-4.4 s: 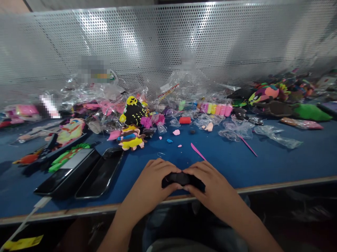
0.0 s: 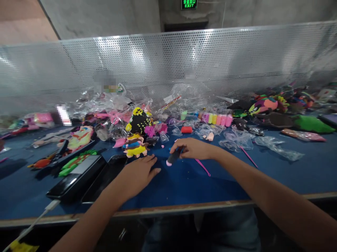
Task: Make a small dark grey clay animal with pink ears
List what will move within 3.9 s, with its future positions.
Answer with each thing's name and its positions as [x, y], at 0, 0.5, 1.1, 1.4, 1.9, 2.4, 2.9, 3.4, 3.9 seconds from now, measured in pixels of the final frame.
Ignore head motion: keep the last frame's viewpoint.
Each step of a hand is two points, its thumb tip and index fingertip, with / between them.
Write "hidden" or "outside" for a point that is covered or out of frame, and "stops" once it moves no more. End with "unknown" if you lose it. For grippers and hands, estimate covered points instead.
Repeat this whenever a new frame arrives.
dark grey clay body with pink tip: [173, 157] [169, 165] stops
light pink clay lump: hidden [178, 142] [178, 133] [177, 133] [180, 142] stops
small pink clay ear piece: hidden hidden hidden hidden [197, 121] [178, 131] stops
left hand: [158, 169]/[158, 160] [174, 115]/[175, 119] [182, 135]/[181, 131] [182, 134]/[180, 133] [181, 143]/[180, 140] [182, 134]/[180, 130] [178, 130]/[180, 127] [177, 129]/[181, 126] [180, 129]/[180, 130]
right hand: [181, 157]/[170, 155] [181, 139]/[175, 134] [180, 134]/[179, 135] [180, 132]/[180, 134] [190, 120]/[194, 120] [178, 130]/[181, 134] [182, 132]/[180, 131] [181, 129]/[185, 135] [179, 131]/[185, 135]

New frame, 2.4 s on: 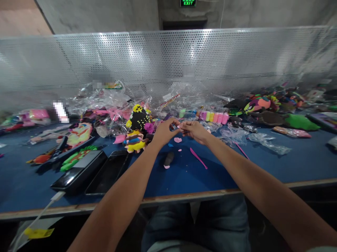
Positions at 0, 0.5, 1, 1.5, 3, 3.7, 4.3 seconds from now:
left hand: [181, 130]/[180, 126] [177, 127]/[180, 124] [176, 125]/[181, 122] [179, 126]/[179, 126] [181, 127]/[178, 127] [181, 126]/[175, 131] [181, 127]/[181, 127]

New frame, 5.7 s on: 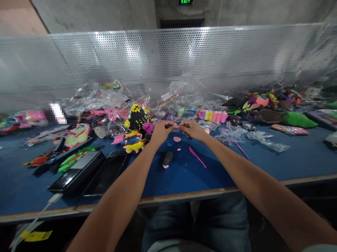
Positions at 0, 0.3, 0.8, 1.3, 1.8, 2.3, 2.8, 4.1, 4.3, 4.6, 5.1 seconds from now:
right hand: [178, 127]/[179, 130] [178, 127]/[179, 130] [179, 128]/[177, 123] stops

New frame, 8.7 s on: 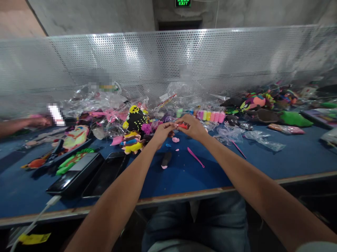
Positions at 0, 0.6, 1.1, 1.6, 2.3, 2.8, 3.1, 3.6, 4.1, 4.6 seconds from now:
small pink clay ear piece: [176, 124] [176, 124] [176, 124] [177, 124] [177, 124] [177, 123] [177, 124] [174, 123] [169, 122] [176, 124]
tiny pink clay bit: [177, 150] [177, 150] [177, 150] [177, 150] [177, 150] [177, 150] [177, 150] [177, 150] [176, 145] [178, 124]
left hand: [180, 125]/[178, 128] [180, 125]/[177, 129] [180, 124]/[177, 127] [179, 123]/[177, 127] [179, 124]/[178, 127] [179, 125]/[177, 127] [180, 125]/[180, 128] [177, 122]/[176, 126] [175, 119]/[173, 124] [180, 125]/[180, 124]
right hand: [176, 126]/[175, 124] [176, 126]/[175, 124] [177, 125]/[176, 124] [178, 126]/[178, 125] [177, 125]/[177, 124] [175, 127]/[174, 124] [175, 126]/[177, 126] [176, 126]/[173, 123] [175, 146]/[176, 145] [177, 125]/[177, 124]

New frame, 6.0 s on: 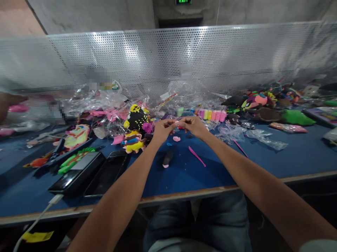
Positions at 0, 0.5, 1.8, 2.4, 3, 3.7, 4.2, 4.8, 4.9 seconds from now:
left hand: [181, 123]/[178, 123] [173, 117]/[173, 119] [178, 120]/[177, 120] [181, 123]/[176, 121] [177, 118]/[175, 121] [180, 121]/[176, 116] [183, 128]/[181, 119] [177, 124]/[180, 120] [176, 123]/[179, 120]

